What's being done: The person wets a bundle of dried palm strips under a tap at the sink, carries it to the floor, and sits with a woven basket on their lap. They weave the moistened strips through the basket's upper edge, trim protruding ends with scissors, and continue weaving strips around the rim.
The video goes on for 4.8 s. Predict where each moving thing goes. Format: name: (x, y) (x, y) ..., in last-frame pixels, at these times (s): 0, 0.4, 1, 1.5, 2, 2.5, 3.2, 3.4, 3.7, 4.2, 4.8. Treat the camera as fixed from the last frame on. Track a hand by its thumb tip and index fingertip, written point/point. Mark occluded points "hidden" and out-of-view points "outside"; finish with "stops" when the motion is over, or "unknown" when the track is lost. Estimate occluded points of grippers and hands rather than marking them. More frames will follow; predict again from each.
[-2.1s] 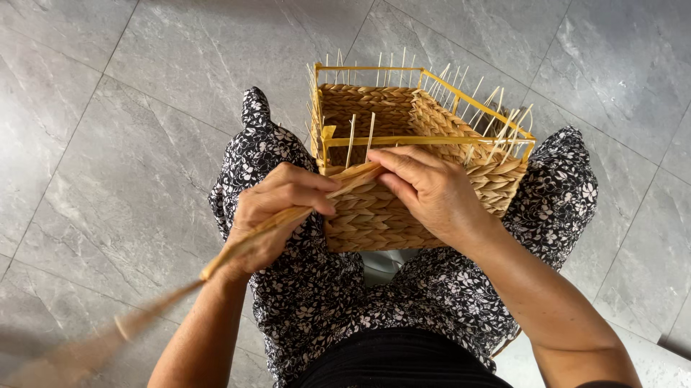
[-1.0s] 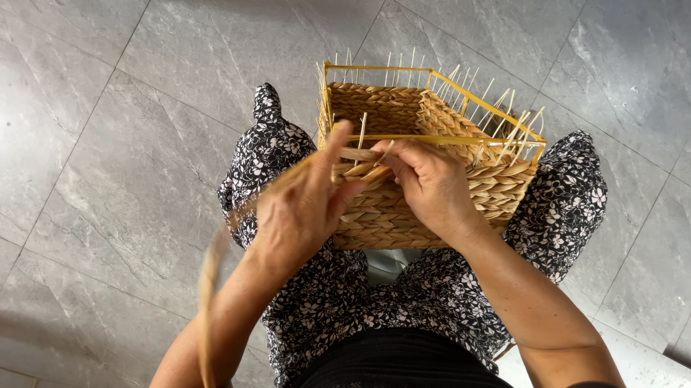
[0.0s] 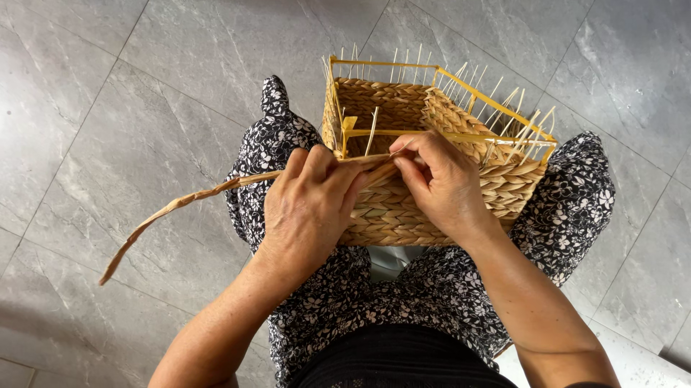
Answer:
long dried palm strip: (221, 188) (257, 150) (355, 187) (370, 177) (282, 212) (375, 166) (319, 186) (316, 182) stops
short dried palm strip: (376, 175) (390, 166) (362, 161) (370, 161) (347, 146) (359, 138) (340, 158) (340, 155) (340, 155) (310, 153) (299, 153)
dried palm strip: hidden hidden hidden hidden hidden hidden hidden hidden hidden (561, 235) (556, 256)
left hand: (364, 180)/(352, 170) (380, 164)/(375, 164) (349, 171)/(327, 164) (354, 190)/(349, 173) (326, 148)/(337, 133) (367, 165)/(366, 153) (315, 154)/(308, 151) (277, 161)/(274, 139) (227, 155)/(222, 144) (219, 150)/(209, 143) (219, 158)/(210, 151)
right hand: (396, 158)/(399, 146) (402, 150)/(406, 143) (386, 165)/(386, 151) (405, 148)/(407, 133) (374, 157)/(377, 147) (384, 146)/(382, 139) (388, 150)/(389, 138) (629, 154)/(621, 145) (616, 247)/(611, 244) (531, 259)/(536, 259) (549, 265)/(549, 266)

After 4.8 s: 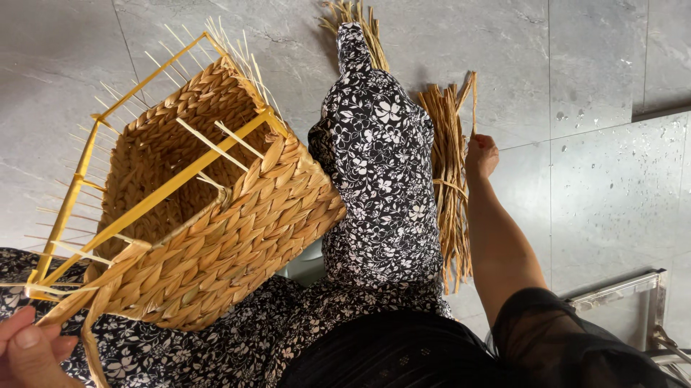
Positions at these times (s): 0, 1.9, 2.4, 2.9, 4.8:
dried palm strip: (474, 119) outside (166, 387) (253, 306) outside
thin dried palm strip: hidden hidden hidden (431, 145) (519, 202)
left hand: (31, 343)/(35, 330) outside unknown
right hand: (472, 132)/(474, 131) (418, 89)/(407, 95) (449, 140)/(448, 138) (433, 157)/(434, 156) (564, 109)/(555, 114)

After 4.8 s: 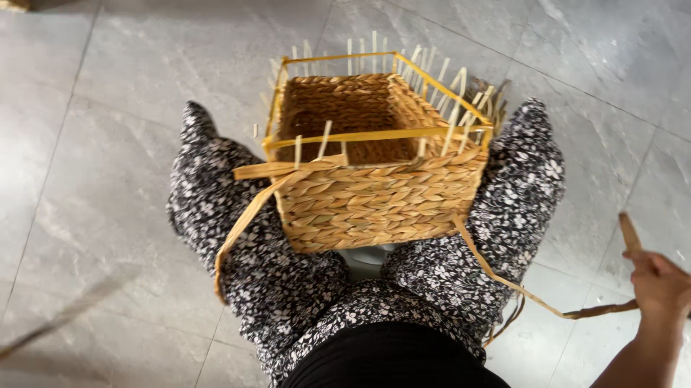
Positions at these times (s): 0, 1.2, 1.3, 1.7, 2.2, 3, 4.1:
woven basket with yellow frame: (378, 156) (365, 155) (365, 154) (368, 152) (363, 153) (355, 155) (377, 155)
dried palm strip: (54, 321) (168, 232) (166, 230) (180, 207) (172, 209) (91, 203) (403, 142)
thin dried palm strip: (561, 314) (161, 241) (157, 240) (165, 214) (156, 218) (144, 223) (278, 194)
left hand: outside (277, 171)/(273, 161) (280, 175)/(278, 163) (293, 170)/(281, 165) (267, 207)/(264, 154) (248, 205)/(222, 180) (262, 157)/(250, 154)
right hand: (640, 256)/(629, 256) (324, 172)/(325, 168) (333, 179)/(334, 176) (324, 196)/(326, 193) (297, 146)/(304, 144) (286, 159)/(285, 152) (304, 183)/(289, 165)

